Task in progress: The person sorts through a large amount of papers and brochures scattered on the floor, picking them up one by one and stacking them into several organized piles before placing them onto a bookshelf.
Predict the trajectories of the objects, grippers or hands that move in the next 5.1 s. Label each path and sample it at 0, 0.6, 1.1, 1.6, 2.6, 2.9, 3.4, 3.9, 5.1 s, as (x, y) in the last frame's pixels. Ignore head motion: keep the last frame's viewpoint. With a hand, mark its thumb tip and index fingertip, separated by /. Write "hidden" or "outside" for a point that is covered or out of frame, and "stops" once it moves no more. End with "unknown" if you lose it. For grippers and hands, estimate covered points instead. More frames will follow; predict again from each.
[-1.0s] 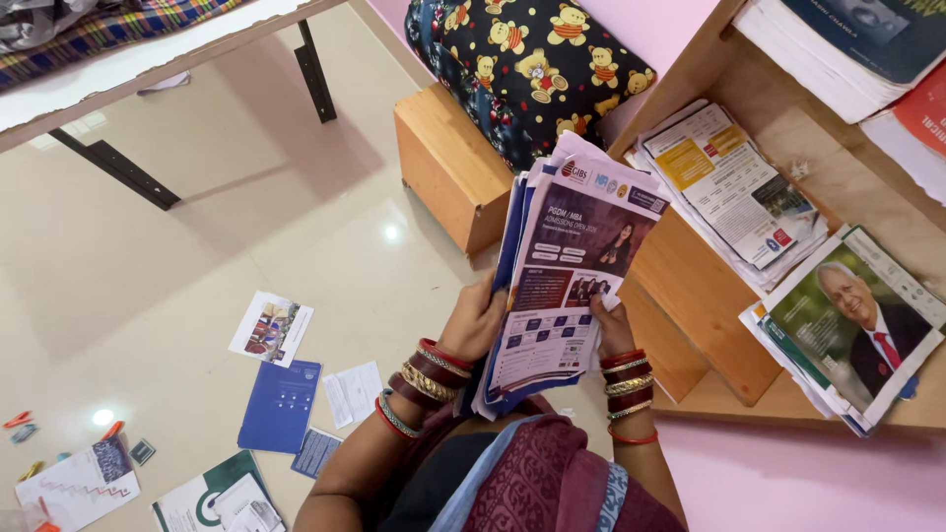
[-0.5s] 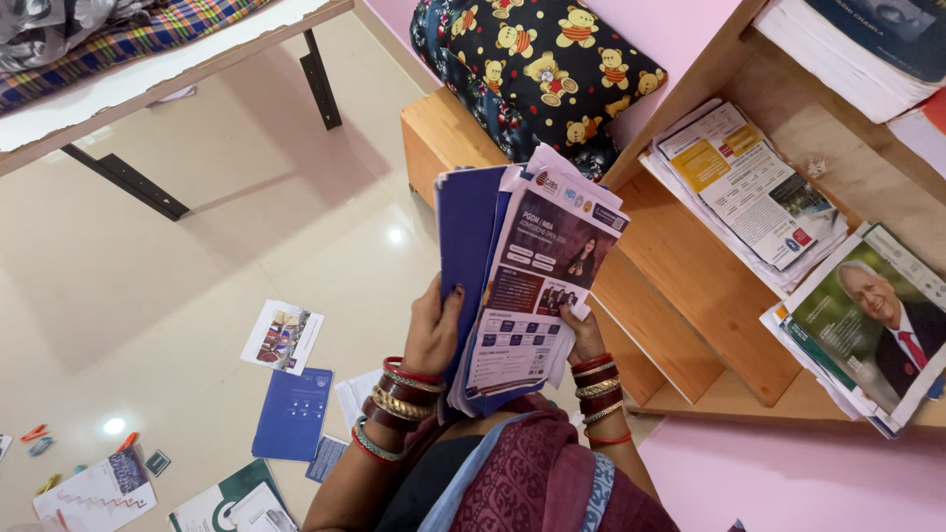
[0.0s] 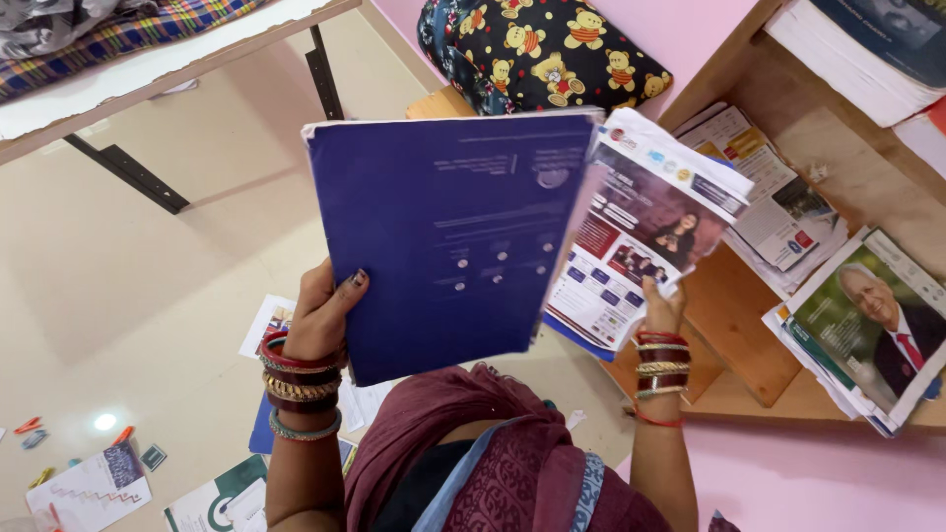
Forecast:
stack of papers and brochures: (639, 236) (550, 281) (582, 308) (701, 309) (557, 311) (561, 304) (554, 287) (559, 273) (562, 292)
blue university folder: (446, 239) (526, 304) (555, 339) (662, 327) (552, 312) (554, 309) (541, 299) (544, 286) (558, 321)
left hand: (360, 277)/(378, 255) (453, 290)/(441, 249) (493, 316)/(502, 292) (603, 295)/(615, 284) (480, 217)/(539, 228) (471, 230)/(516, 247) (480, 299)/(488, 283) (481, 310)/(491, 289) (484, 328)/(487, 298)
right hand: (646, 278)/(652, 263) (601, 329)/(602, 309) (628, 382)/(629, 362) (714, 380)/(714, 371) (614, 349)/(603, 331) (606, 358)/(602, 336) (601, 357)/(622, 300) (674, 296)/(712, 269) (628, 357)/(631, 318)

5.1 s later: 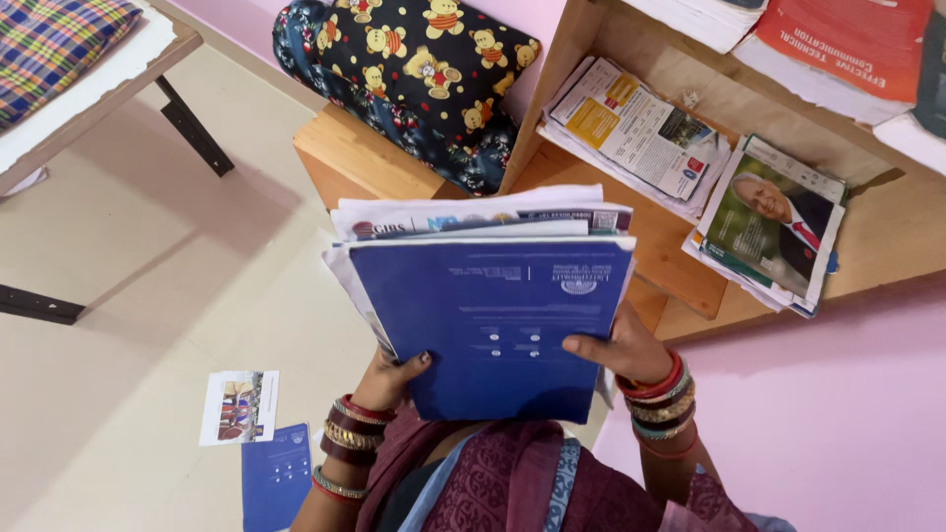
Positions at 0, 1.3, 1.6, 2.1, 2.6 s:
stack of papers and brochures: (491, 296) (491, 323) (476, 239) (406, 324) (484, 314)
blue university folder: (495, 325) (498, 322) (479, 282) (480, 306) (482, 322)
left hand: (428, 355)/(424, 322) (436, 368)/(436, 350) (404, 292)/(422, 291) (370, 337)/(407, 334) (423, 300)/(442, 318)
right hand: (568, 342)/(560, 303) (555, 345)/(546, 321) (547, 348)/(541, 338) (440, 378)/(421, 360) (506, 332)/(501, 326)

